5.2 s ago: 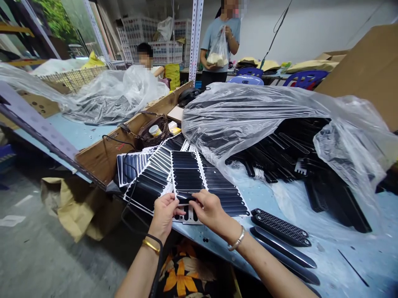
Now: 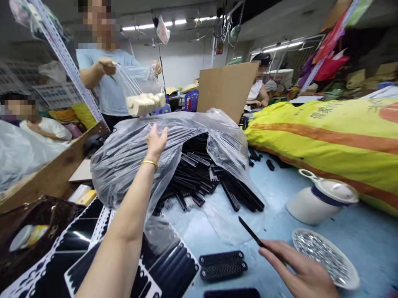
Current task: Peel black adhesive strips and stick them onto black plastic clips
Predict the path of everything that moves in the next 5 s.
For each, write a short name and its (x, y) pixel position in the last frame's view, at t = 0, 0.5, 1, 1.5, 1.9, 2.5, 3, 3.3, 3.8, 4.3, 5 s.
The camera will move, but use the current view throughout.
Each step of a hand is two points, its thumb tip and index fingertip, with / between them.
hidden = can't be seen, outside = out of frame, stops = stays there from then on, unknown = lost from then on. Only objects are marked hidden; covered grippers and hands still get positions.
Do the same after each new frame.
black adhesive strip: hidden (252, 257) (225, 290) (232, 254) (227, 271) (216, 274) stops
black plastic clip: (224, 270) (224, 270) (224, 270) (221, 270) (221, 277) (216, 278) (216, 278) (215, 277) (216, 279) stops
left hand: (168, 129)/(158, 123) (195, 254)/(195, 247) outside (202, 275)/(203, 273) (202, 283)/(203, 266) (201, 280)/(205, 271) (202, 280)/(205, 271) (202, 281)/(205, 272) (201, 271)/(203, 277) stops

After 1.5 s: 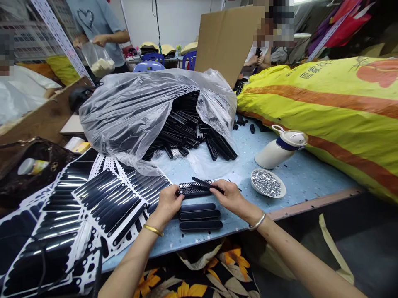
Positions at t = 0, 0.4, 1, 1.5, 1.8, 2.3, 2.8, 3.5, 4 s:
black adhesive strip: (205, 184) (199, 192) (191, 194) (191, 194) (190, 194) (191, 194) (192, 194) (193, 194) (198, 194)
right hand: (213, 187)/(210, 188) (213, 194)/(211, 198) (203, 196)/(205, 200) (204, 196)/(205, 200) (203, 196)/(205, 201) (203, 197)/(205, 201) (201, 196)/(198, 195) (202, 197)/(199, 197) (219, 190)/(216, 189)

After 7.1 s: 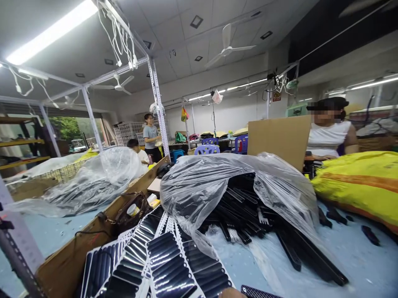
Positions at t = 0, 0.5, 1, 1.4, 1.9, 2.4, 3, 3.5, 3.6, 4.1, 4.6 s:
white sheet of black adhesive strips: (169, 267) (169, 267) (169, 267) (169, 271) (168, 282) (167, 281) (174, 282) (176, 282) (176, 284) (171, 264) (172, 267)

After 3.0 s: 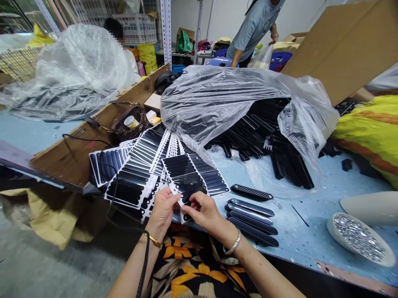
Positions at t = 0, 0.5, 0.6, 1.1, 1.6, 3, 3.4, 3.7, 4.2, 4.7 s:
black adhesive strip: (192, 208) (192, 203) (191, 202) (281, 205) (292, 220) (257, 214) (273, 201) (252, 196) (245, 196) (244, 196)
white sheet of black adhesive strips: (185, 180) (187, 181) (187, 182) (177, 168) stops
left hand: (186, 194)/(183, 188) (187, 193)/(185, 187) (185, 190)/(182, 186) (164, 170)/(164, 160) (182, 178)/(178, 173) (260, 211)/(250, 205) (233, 191)/(234, 185) (234, 193)/(239, 190) stops
right hand: (182, 207)/(188, 205) (187, 201)/(189, 204) (195, 197)/(195, 199) (317, 219)/(311, 215) (318, 227)/(311, 223) (274, 222)/(267, 221) (286, 204)/(282, 202) (265, 198)/(262, 195) (260, 200)/(257, 196) (259, 200)/(257, 197)

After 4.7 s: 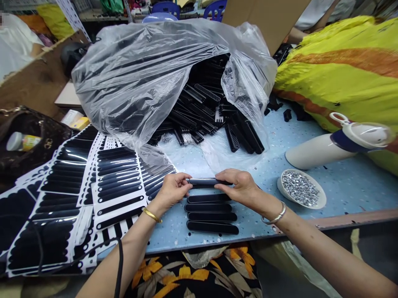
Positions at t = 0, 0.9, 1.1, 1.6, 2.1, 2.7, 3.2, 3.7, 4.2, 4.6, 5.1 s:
right hand: (216, 183)/(214, 181) (215, 184)/(214, 183) (215, 184)/(213, 183) (214, 184)/(213, 184) (215, 184)/(215, 185) (214, 185)/(212, 182) (218, 184)/(213, 181) (220, 185)/(213, 180) (230, 185)/(229, 180) (223, 179)/(226, 185) (224, 173)/(225, 181)

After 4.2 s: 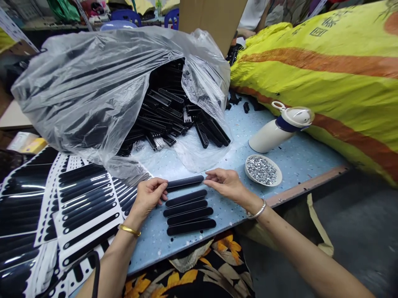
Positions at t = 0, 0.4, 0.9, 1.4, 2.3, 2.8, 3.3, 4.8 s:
black adhesive strip: (185, 182) (184, 182) (185, 182) (183, 182) (178, 184) (176, 183) (182, 189) (187, 196)
black plastic clip: (185, 184) (184, 184) (185, 184) (184, 185) (178, 185) (176, 185) (182, 191) (187, 198)
left hand: (170, 184)/(169, 184) (171, 184)/(170, 184) (171, 184)/(169, 184) (170, 184)/(170, 184) (169, 182)/(169, 183) (166, 181)/(168, 182) (168, 189)/(169, 192) (167, 234)/(170, 192)
right hand: (204, 180)/(203, 175) (197, 176)/(201, 181) (197, 170)/(200, 178) (193, 171)/(202, 181) (179, 176)/(192, 181) (172, 175)/(184, 183) (177, 176)/(191, 186) (207, 243)/(201, 195)

